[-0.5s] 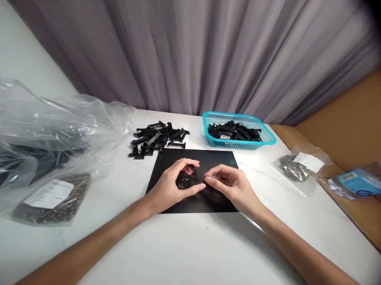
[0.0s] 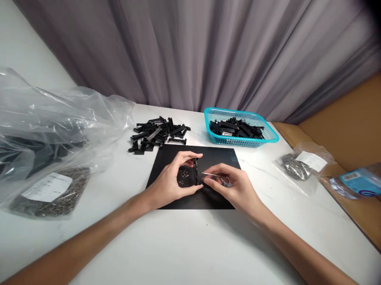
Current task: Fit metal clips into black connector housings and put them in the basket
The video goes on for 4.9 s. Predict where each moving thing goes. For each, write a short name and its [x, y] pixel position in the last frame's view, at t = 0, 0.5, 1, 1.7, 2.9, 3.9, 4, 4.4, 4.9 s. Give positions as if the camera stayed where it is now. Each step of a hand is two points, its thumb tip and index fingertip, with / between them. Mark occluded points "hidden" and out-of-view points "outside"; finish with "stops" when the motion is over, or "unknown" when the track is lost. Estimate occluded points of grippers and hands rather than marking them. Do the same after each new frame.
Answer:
black connector housing: [196, 172] [197, 174] [199, 179] [199, 176] [196, 176] [192, 168] stops
thin metal pin: [210, 174] [207, 182] [207, 187] hidden [205, 188] hidden hidden hidden hidden
left hand: [201, 186]/[201, 156] [198, 186]/[203, 159] [197, 189]/[206, 167] [200, 191]/[203, 163] [196, 191]/[199, 163] [201, 180]/[193, 157] stops
right hand: [206, 179]/[205, 176] [203, 185]/[199, 186] [202, 192]/[203, 195] [206, 185]/[208, 189] [205, 187]/[200, 194] [225, 199]/[211, 189] [220, 190]/[213, 187] [233, 188]/[222, 186] [224, 181]/[220, 186]

